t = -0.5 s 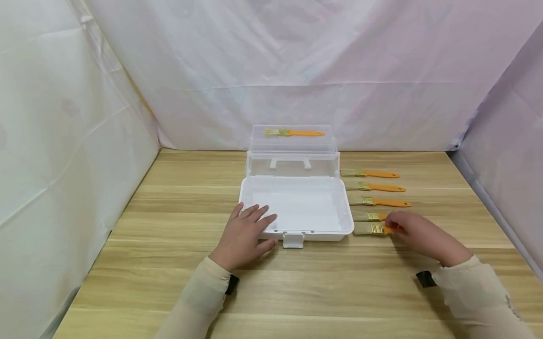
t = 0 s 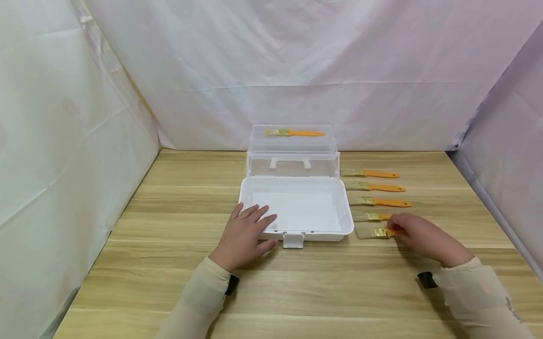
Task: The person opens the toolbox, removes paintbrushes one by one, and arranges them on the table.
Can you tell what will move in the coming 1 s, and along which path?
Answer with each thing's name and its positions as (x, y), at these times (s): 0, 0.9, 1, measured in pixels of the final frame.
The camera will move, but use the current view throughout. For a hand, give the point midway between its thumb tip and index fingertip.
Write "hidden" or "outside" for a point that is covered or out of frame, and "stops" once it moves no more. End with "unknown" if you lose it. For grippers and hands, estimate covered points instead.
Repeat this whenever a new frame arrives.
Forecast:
right hand: (394, 236) (394, 224) (394, 218)

